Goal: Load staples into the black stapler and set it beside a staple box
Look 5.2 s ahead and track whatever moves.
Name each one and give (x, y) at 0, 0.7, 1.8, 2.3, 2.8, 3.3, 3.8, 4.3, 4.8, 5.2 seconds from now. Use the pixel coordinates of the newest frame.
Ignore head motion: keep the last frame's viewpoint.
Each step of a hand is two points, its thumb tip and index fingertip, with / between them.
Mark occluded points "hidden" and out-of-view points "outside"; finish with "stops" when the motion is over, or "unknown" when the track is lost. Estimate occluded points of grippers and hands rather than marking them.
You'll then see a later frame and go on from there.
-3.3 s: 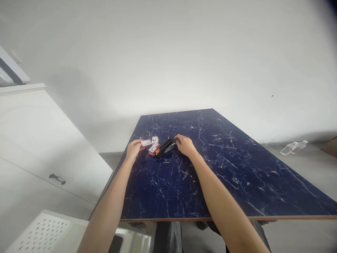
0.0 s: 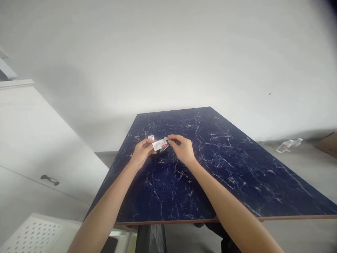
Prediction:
black stapler with orange button: (162, 150) (162, 150) (162, 150) (162, 150) (162, 150) (162, 150) (156, 146) (153, 143) stops
red and white staple box: (160, 144) (161, 145) (162, 142) (164, 143) (173, 147) (165, 153) (164, 151) (162, 152) (161, 161) (149, 168)
red and white staple box: (143, 149) (143, 149) (143, 149) (143, 149) (143, 149) (143, 149) (143, 149) (136, 148) stops
left hand: (156, 144)/(154, 144) (157, 144)/(155, 144) (155, 143)/(156, 139) (160, 147)/(159, 144) (148, 156)/(155, 144) (145, 151)/(152, 144) (158, 155)/(158, 139) (152, 148)/(151, 138) (138, 152)/(136, 152) (138, 154)/(139, 149)
right hand: (171, 141)/(168, 138) (175, 141)/(172, 138) (173, 137)/(172, 137) (168, 141)/(167, 138) (177, 144)/(176, 143) (166, 154)/(165, 147) (162, 159)/(166, 152) (161, 157)/(162, 149) (158, 172)/(160, 155) (154, 172)/(152, 160)

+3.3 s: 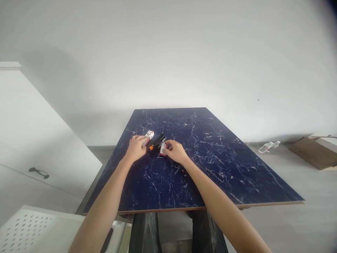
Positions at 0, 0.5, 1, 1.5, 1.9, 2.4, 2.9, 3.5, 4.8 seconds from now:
black stapler with orange button: (157, 143) (158, 142) (153, 139) (154, 140) (154, 140) (154, 139) (154, 140) (150, 144) (185, 152)
red and white staple box: (163, 149) (163, 148) (161, 148) (160, 157) (148, 163) (146, 158) (144, 155) (141, 158) (162, 169)
small white patterned box: (150, 134) (150, 134) (150, 134) (150, 134) (150, 134) (150, 134) (150, 134) (148, 136) (188, 146)
left hand: (145, 147)/(151, 140) (156, 151)/(157, 136) (152, 144)/(150, 135) (137, 147)/(135, 147) (138, 149)/(138, 144) (150, 163)/(146, 144) (148, 157)/(144, 142) (148, 158)/(145, 144) (179, 160)/(178, 151)
right hand: (165, 151)/(164, 144) (160, 154)/(164, 148) (160, 153)/(160, 146) (157, 166)/(158, 151) (153, 166)/(151, 155) (160, 141)/(156, 130) (160, 141)/(156, 132) (151, 129)/(147, 134) (192, 145)/(191, 148)

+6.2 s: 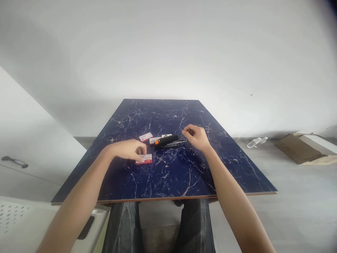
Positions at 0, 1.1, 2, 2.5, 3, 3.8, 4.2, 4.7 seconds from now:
red and white staple box: (144, 159) (164, 138) (158, 135) (160, 137) (154, 130) (163, 137) (166, 140) (169, 156)
strip of metal staples: hidden hidden hidden (171, 135) (187, 126) hidden hidden (186, 131)
left hand: (143, 161)/(145, 157) (156, 140)/(160, 134) (153, 136)/(155, 132) (155, 138)/(156, 134) (150, 133)/(150, 130) (156, 138)/(159, 133) (159, 141)/(164, 136) (158, 144)/(160, 140)
right hand: (184, 132)/(185, 135) (168, 142)/(169, 134) (175, 134)/(174, 129) (172, 136)/(170, 136) (189, 124)/(188, 129) (175, 130)/(175, 138) (177, 130)/(176, 134) (185, 127)/(185, 128)

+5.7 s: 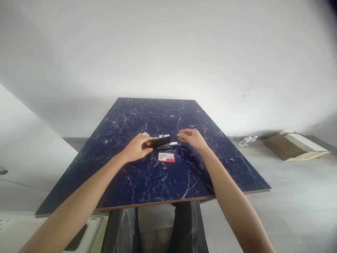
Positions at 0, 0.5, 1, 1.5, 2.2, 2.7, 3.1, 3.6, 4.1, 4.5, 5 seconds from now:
black stapler with orange button: (160, 143) (157, 142) (156, 143) (157, 143) (156, 143) (157, 143) (157, 143) (170, 149) stops
red and white staple box: (166, 157) (166, 157) (166, 157) (166, 157) (166, 157) (166, 157) (166, 157) (166, 157) (191, 174) (184, 179) (185, 182)
red and white staple box: (145, 134) (145, 134) (145, 134) (145, 134) (145, 134) (145, 134) (145, 134) (145, 134) (147, 144) (157, 142) (150, 145)
red and white staple box: (153, 139) (153, 139) (153, 139) (153, 139) (153, 139) (153, 139) (153, 139) (153, 139) (153, 139) (157, 148) (148, 152)
strip of metal staples: (180, 135) (182, 133) (173, 141) (172, 143) (172, 143) hidden hidden hidden hidden hidden hidden
left hand: (152, 149)/(156, 140) (151, 147)/(153, 138) (151, 149)/(154, 140) (152, 150)/(155, 141) (151, 150)/(156, 141) (151, 151)/(153, 139) (151, 150)/(155, 139) (157, 148)/(159, 140) (153, 153)/(157, 139) (158, 154)/(163, 136) (152, 152)/(155, 140)
right hand: (178, 135)/(179, 134) (181, 133)/(182, 130) (173, 142)/(172, 140) (172, 143)/(171, 143) (172, 144)/(171, 143) (182, 140)/(181, 139) (174, 147)/(171, 141) (177, 139)/(174, 138) (191, 184)/(186, 166) (186, 191)/(180, 172) (183, 191)/(181, 173)

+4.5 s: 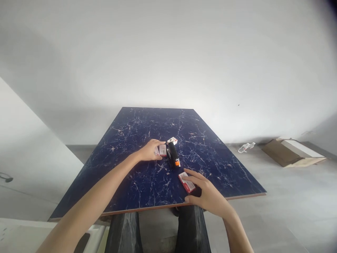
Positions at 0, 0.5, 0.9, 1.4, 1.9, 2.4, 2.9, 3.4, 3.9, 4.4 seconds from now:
red and white staple box: (187, 183) (188, 185) (192, 166) hidden hidden hidden hidden (180, 154) (180, 154) hidden
red and white staple box: (161, 149) (156, 151) (165, 158) (165, 155) (166, 157) (166, 156) (167, 155) (168, 156) (166, 156) (166, 162)
red and white staple box: (163, 154) (156, 157) (168, 165) (168, 163) (168, 165) stops
small white patterned box: (172, 141) (172, 141) (172, 141) (172, 141) (172, 140) (164, 133) (163, 147) stops
left hand: (162, 160)/(166, 143) (157, 158)/(158, 146) (168, 170)/(169, 146) (169, 170)/(170, 145) (169, 167)/(170, 147) (166, 159)/(161, 136) (165, 161)/(164, 140) (167, 170)/(165, 142) (165, 169)/(164, 143) (167, 166)/(166, 154)
right hand: (189, 194)/(182, 177) (186, 194)/(183, 177) (190, 174)/(192, 163) (178, 140)/(176, 137) (173, 144)/(175, 140) (165, 138)/(164, 129) (172, 137)/(171, 141) (171, 149)/(169, 147) stops

